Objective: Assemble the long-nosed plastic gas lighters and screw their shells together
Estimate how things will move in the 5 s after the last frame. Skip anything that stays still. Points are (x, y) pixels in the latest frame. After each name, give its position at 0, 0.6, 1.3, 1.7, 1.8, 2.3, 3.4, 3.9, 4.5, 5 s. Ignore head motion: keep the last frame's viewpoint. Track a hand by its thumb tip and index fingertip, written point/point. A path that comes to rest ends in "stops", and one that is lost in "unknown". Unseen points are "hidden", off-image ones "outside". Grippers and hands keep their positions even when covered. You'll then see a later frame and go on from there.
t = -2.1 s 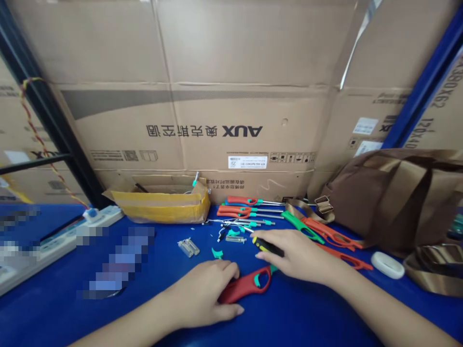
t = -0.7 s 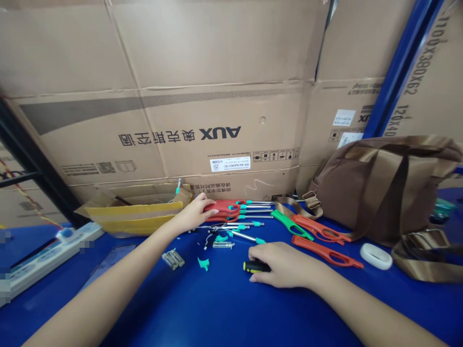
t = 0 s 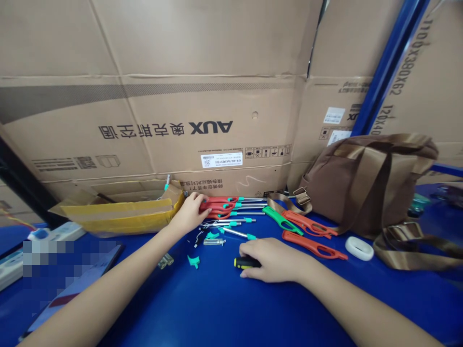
black and yellow screwdriver: (249, 262) (234, 259) stops
orange-red lighter shell half: (314, 246) (300, 246) (279, 246) (226, 297) (229, 293) (229, 292) (227, 301) (229, 300) (229, 302) (226, 301)
orange-red lighter shell half with igniter: (314, 248) (300, 247) (280, 246) (228, 294) (231, 290) (232, 286) (228, 274) stops
left hand: (211, 208)/(209, 203) (207, 265)/(214, 250) (210, 276)/(217, 264) (225, 311)/(228, 275) (223, 309)/(227, 276) (216, 306)/(221, 287) (210, 286)/(216, 271) (215, 296)/(221, 277) (217, 318)/(222, 300) (215, 319)/(218, 302)
right hand: (243, 278)/(248, 265) (263, 240)/(265, 237) (264, 238)/(272, 241) (226, 311)/(223, 291) (228, 310)/(225, 286) (238, 305)/(243, 287) (236, 313)/(238, 317) (250, 253)/(242, 249) (244, 226)/(236, 220) (233, 224)/(236, 224)

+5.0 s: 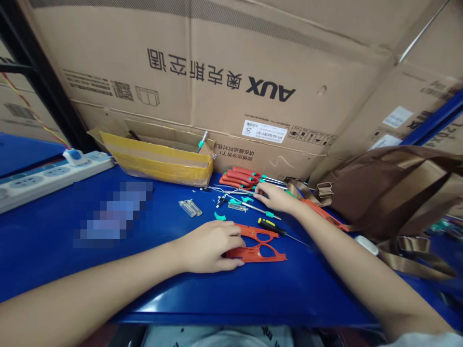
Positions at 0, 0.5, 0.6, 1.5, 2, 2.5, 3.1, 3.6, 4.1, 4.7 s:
orange-red lighter shell half: (255, 254) (248, 246) stops
orange-red lighter shell half with igniter: (252, 232) (250, 228) (249, 226) (251, 222) stops
metal nozzle tube with wires and teal collar: (251, 193) (262, 187) (268, 193) (270, 238) (264, 240) (264, 232) (261, 238) (265, 236) (264, 235) (269, 232)
left hand: (242, 264)/(243, 253) (233, 258)/(242, 245) (230, 257)/(240, 243) (241, 248)/(249, 231) (247, 246)/(250, 238) (247, 238)/(250, 230) (249, 243)/(251, 236) (246, 239)/(243, 237) (246, 242)/(246, 237) (244, 236)/(244, 241)
right hand: (256, 195)/(257, 197) (262, 189)/(262, 193) (265, 194)/(268, 201) (268, 241)/(266, 244) (262, 244)/(257, 242) (264, 237)/(258, 234) (262, 242)/(254, 239) (265, 239)/(259, 238) (266, 240)/(261, 239) (269, 237)/(265, 236)

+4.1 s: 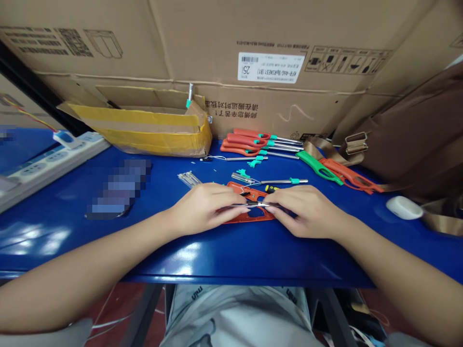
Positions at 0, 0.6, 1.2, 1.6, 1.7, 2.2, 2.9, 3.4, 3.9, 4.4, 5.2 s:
left hand: (246, 212)/(247, 207) (245, 206)/(245, 211) (245, 204)/(232, 215) (244, 207)/(239, 213) (243, 206)/(240, 212) (242, 205)/(234, 215) (247, 196)/(241, 210) (244, 203)/(246, 201) (245, 200)/(253, 199) stops
right hand: (270, 209)/(265, 208) (275, 205)/(270, 204) (271, 209)/(269, 210) (271, 210)/(269, 211) (271, 209)/(268, 210) (272, 209)/(270, 212) (273, 207)/(273, 214) (273, 207)/(274, 214) (274, 205)/(277, 212) stops

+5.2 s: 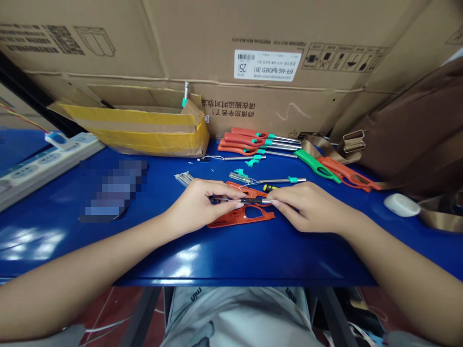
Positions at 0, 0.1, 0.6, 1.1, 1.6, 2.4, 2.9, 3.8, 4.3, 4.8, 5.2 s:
metal nozzle tube with wires and teal collar: (269, 200) (269, 201) (268, 202) (263, 210) (264, 211) (259, 214) (257, 220) (261, 213) (259, 217) stops
left hand: (242, 204)/(248, 198) (243, 204)/(248, 198) (243, 205)/(248, 200) (246, 211)/(252, 207) (247, 211)/(253, 208) (249, 218)/(255, 214) (250, 225)/(252, 223) (251, 220)/(255, 215) (250, 222)/(253, 220) (251, 222)/(250, 221) (250, 220)/(248, 225)
right hand: (273, 203)/(276, 212) (273, 204)/(274, 211) (272, 206)/(267, 208) (263, 215)/(259, 213) (260, 214)/(258, 213) (260, 219)/(257, 216) (261, 220)/(260, 221) (263, 218)/(259, 213) (261, 221)/(260, 217) (262, 218)/(256, 219) (264, 218)/(257, 222)

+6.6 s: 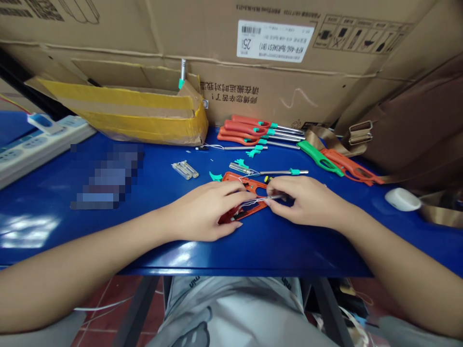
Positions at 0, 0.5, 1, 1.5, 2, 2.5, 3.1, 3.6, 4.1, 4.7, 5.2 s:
metal nozzle tube with wires and teal collar: (275, 198) (276, 200) (276, 195) (275, 197) (271, 201) (268, 201) (273, 205) (283, 207) (278, 212) (277, 216) (275, 216)
left hand: (239, 223)/(257, 201) (239, 217)/(244, 200) (242, 217)/(241, 192) (237, 199)/(253, 187) (230, 203)/(235, 203) (228, 201)/(234, 204) (231, 200)/(235, 204) (234, 202)/(237, 205) (234, 214)/(240, 205) (239, 221)/(243, 210) (238, 217)/(241, 209)
right hand: (269, 201)/(273, 202) (268, 204)/(272, 203) (266, 196)/(273, 199) (267, 202)/(271, 202) (261, 204)/(265, 203) (261, 204)/(261, 206) (264, 204)/(260, 208) (266, 209)/(261, 212) (266, 209)/(270, 215) (269, 217)/(270, 215) (267, 219)/(266, 221)

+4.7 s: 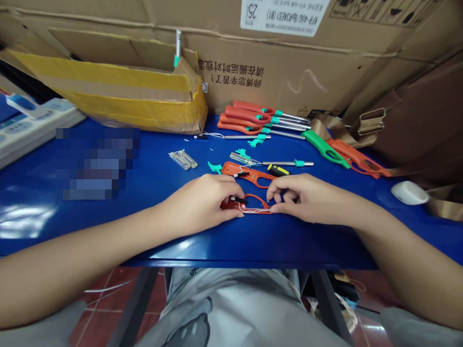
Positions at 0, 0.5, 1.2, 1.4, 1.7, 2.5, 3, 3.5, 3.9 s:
orange-red lighter shell half: (246, 206) (243, 205) (243, 201) (244, 200) (245, 200) (241, 199) (240, 199) (244, 199) (244, 200)
metal nozzle tube with wires and teal collar: (279, 209) (277, 209) (274, 207) (276, 206) (282, 203) (288, 207) (289, 207) hidden hidden
teal plastic trigger: (242, 152) (242, 152) (242, 152) (242, 152) (242, 152) (242, 152) (245, 152) (256, 192) (254, 195)
left hand: (240, 213)/(244, 203) (239, 210)/(242, 202) (237, 199)/(243, 198) (238, 197)/(243, 197) (241, 196)/(244, 196) (239, 202)/(243, 197) (239, 206)/(242, 197) (233, 193)/(240, 193) (238, 194)/(241, 196)
right hand: (271, 209)/(272, 208) (268, 212)/(267, 214) (259, 209)/(266, 209) (260, 204)/(263, 207) (270, 182)/(268, 183) (263, 168)/(259, 164) (249, 152)/(251, 158) (268, 196)/(268, 198) (268, 198)/(270, 204)

